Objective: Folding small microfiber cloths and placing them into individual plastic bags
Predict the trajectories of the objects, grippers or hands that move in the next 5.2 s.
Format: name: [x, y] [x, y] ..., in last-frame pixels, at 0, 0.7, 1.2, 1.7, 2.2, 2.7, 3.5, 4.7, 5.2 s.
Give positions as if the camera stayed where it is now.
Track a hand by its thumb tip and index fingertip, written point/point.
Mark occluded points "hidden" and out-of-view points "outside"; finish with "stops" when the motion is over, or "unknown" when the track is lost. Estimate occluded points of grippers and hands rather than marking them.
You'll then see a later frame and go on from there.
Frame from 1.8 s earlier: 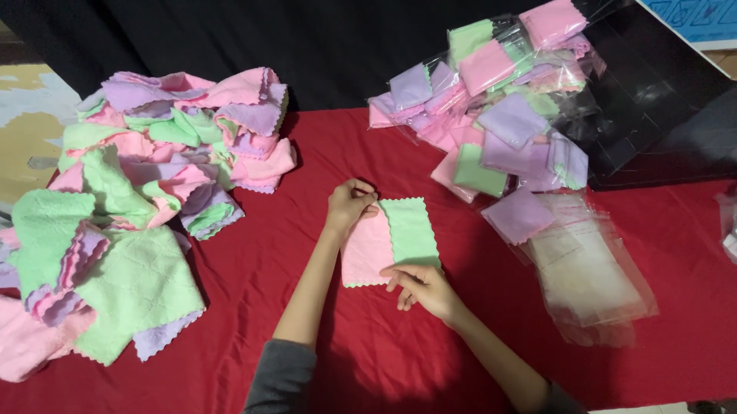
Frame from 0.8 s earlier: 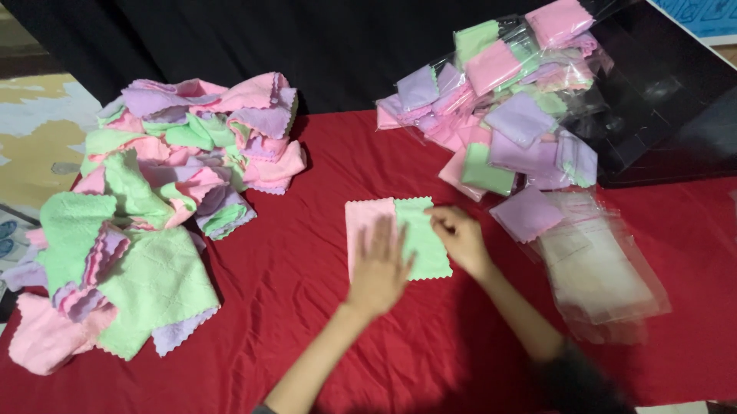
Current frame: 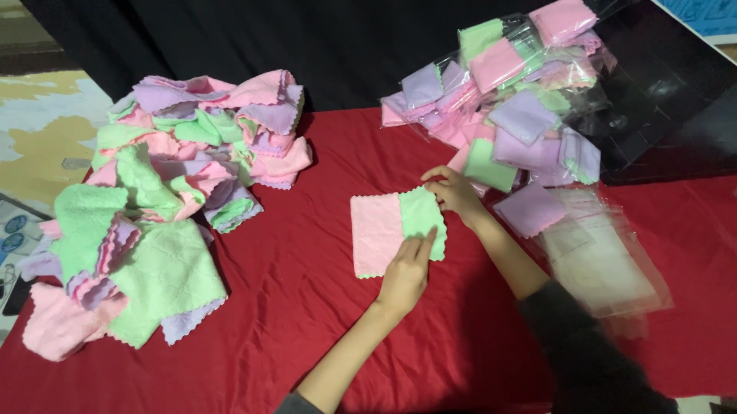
pink and green microfiber cloth: [396, 230] [379, 235] [375, 237] [374, 232] [374, 232] [377, 226] [376, 235] [373, 217] [373, 211]
left hand: [423, 254]/[434, 231] [360, 256]/[361, 266] [359, 258]/[348, 258] [358, 238]/[358, 212] [354, 222]/[354, 212] [361, 202]/[356, 200] [361, 228]/[361, 203] [359, 224]/[353, 229] [358, 207]/[347, 216]
right hand: [427, 186]/[424, 179] [368, 200]/[361, 194] [375, 208]/[360, 194] [381, 256]/[377, 225] [375, 265]/[370, 228] [371, 263]/[358, 243] [396, 240]/[383, 215] [393, 213]/[390, 213] [392, 204]/[400, 196]

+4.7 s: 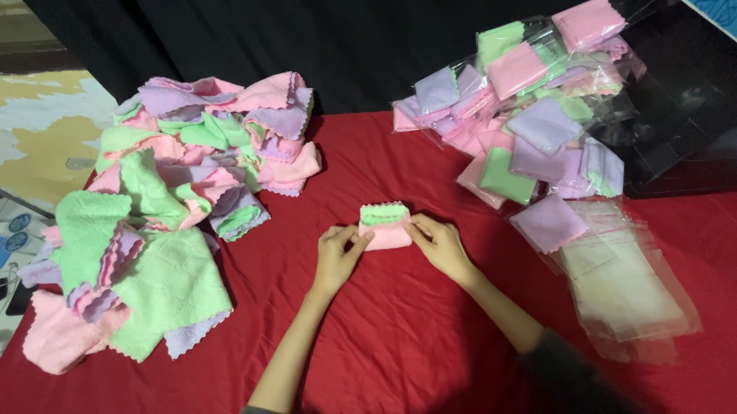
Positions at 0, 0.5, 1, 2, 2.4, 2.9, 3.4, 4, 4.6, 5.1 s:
clear plastic bag: hidden hidden hidden hidden hidden hidden [629, 267] [679, 255] [367, 277] [376, 231]
left hand: [371, 236]/[364, 241] [370, 218]/[357, 226] [371, 240]/[372, 208] [370, 240]/[369, 218] [367, 221]/[367, 217] [370, 223]/[357, 225] [339, 221]/[329, 202] [339, 222]/[328, 204] [339, 208]/[380, 247] [362, 229]/[368, 224]
right hand: [407, 226]/[403, 225] [405, 216]/[413, 207] [408, 242]/[394, 208] [405, 233]/[396, 211] [408, 223]/[404, 200] [403, 223]/[408, 207] [567, 239]/[576, 218] [696, 253]/[702, 247] [381, 276]/[370, 272] [387, 259]/[362, 256]

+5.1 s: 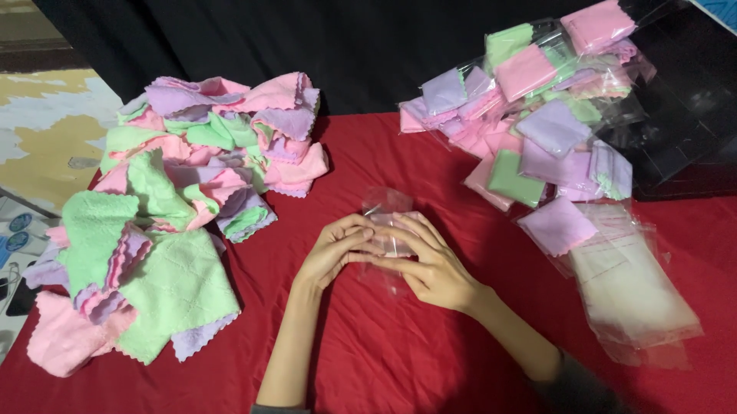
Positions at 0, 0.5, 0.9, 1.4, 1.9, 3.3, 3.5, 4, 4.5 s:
pink and green microfiber cloth: [394, 232] [394, 232] [391, 247] [398, 242] [402, 243] [397, 247] [399, 247] [398, 250] [408, 242]
clear plastic bag: [386, 236] [323, 207] [323, 211] [336, 208] [351, 204] [366, 201] [367, 202] [371, 209] [384, 203]
left hand: [371, 233]/[377, 228] [317, 215]/[306, 210] [313, 207]/[313, 198] [340, 210]/[340, 200] [355, 212]/[356, 196] [385, 239]/[365, 196] [386, 238]/[368, 195] [392, 241]/[376, 198] [398, 244]/[389, 212]
right hand: [397, 264]/[373, 261] [409, 224]/[434, 204] [400, 248]/[409, 224] [408, 240]/[417, 221] [413, 234]/[416, 219] [410, 231]/[412, 212] [411, 231]/[407, 220] [405, 237]/[411, 235] [422, 225]/[424, 228]

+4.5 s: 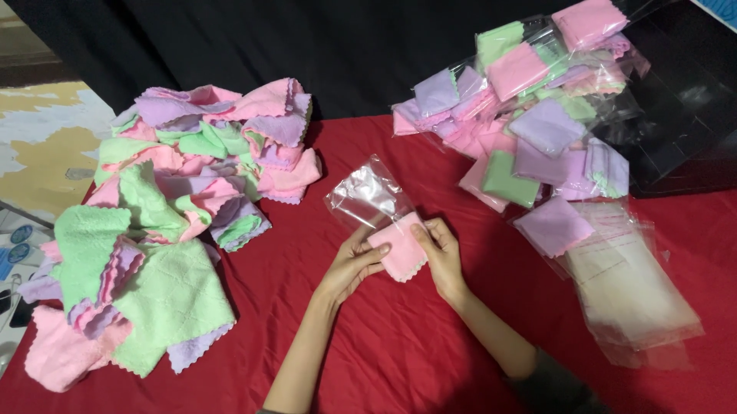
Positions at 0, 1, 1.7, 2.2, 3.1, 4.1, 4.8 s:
pink and green microfiber cloth: [400, 246] [369, 239] [369, 240] [377, 232] [368, 237] [366, 233] [382, 231]
clear plastic bag: [375, 207] [348, 220] [351, 217] [367, 222] [365, 231] [380, 229] [392, 220]
left hand: [389, 249]/[381, 216] [330, 219]/[368, 218] [338, 207]/[385, 207] [349, 225]/[382, 223] [341, 213]/[373, 211] [356, 234]/[349, 216] [375, 244]/[362, 219]
right hand: [415, 228]/[417, 231] [387, 257]/[371, 251] [386, 264]/[359, 257] [391, 258]/[371, 247] [363, 297]/[358, 247] [417, 238]/[401, 221] [397, 249]/[392, 235]

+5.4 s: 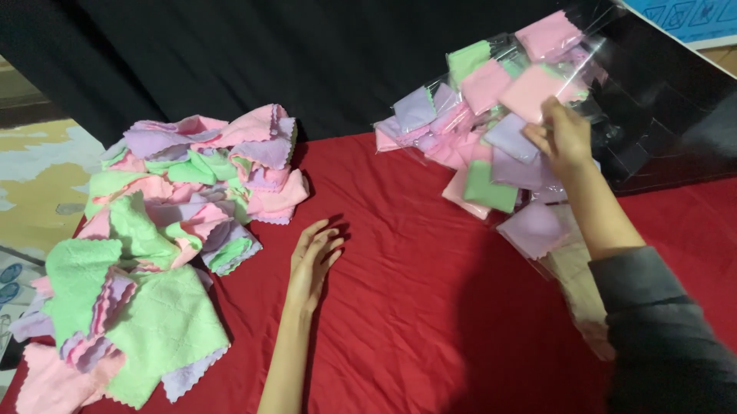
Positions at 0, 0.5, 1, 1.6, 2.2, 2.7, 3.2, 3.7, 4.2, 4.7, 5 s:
pink and green microfiber cloth: [534, 94] [559, 122] stops
clear plastic bag: [550, 85] [561, 117] stops
pink and lavender microfiber cloth: [191, 216] [191, 216] [191, 216] [159, 201] [277, 204] [382, 279] [382, 268] [409, 323] [374, 209] [378, 255] [377, 263]
left hand: [325, 236]/[326, 222] [300, 235]/[300, 222] [213, 234]/[203, 208] [113, 191]/[113, 176] [272, 189]/[274, 176] [386, 273]/[388, 261] [312, 294]/[319, 288] [311, 305]/[314, 297] [315, 263]/[323, 253] [311, 307]/[326, 294] [323, 309]/[331, 284]
right hand: [546, 99]/[547, 104] [487, 174]/[498, 151] [373, 298]/[361, 282] [374, 298]/[359, 283] [386, 268]/[391, 220] [407, 251]/[405, 246] [465, 224]/[463, 210] [506, 254]/[503, 248] [458, 220]/[455, 210] [455, 278]/[457, 278] [444, 276]/[438, 266]

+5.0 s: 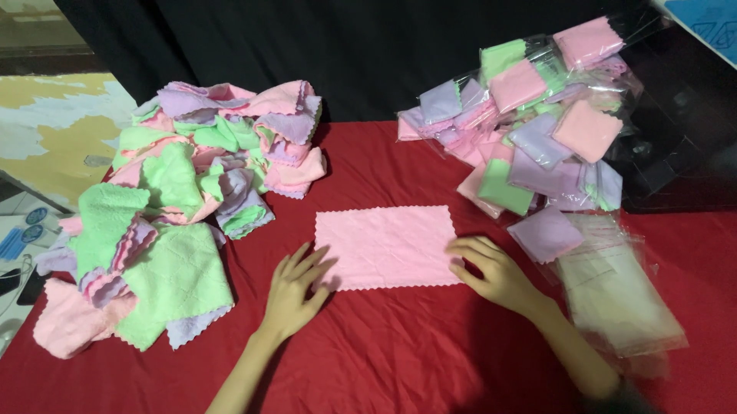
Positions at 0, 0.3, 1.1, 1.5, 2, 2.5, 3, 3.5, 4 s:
pink and lavender microfiber cloth: [386, 247] [386, 247] [390, 249] [393, 247] [409, 246] stops
left hand: [327, 285]/[338, 262] [369, 256]/[364, 228] [322, 220]/[321, 212] [328, 213]/[327, 198] [383, 204]/[382, 195] [396, 207]/[394, 199] [382, 225]/[388, 207] [397, 282]/[379, 226] [351, 238]/[344, 218]
right hand: [450, 268]/[445, 258] [400, 259]/[395, 228] [349, 305]/[320, 295] [324, 286]/[317, 275] [402, 280]/[397, 271] [407, 283]/[402, 276] [411, 284]/[406, 276] [412, 282]/[406, 272] [452, 238]/[463, 235]

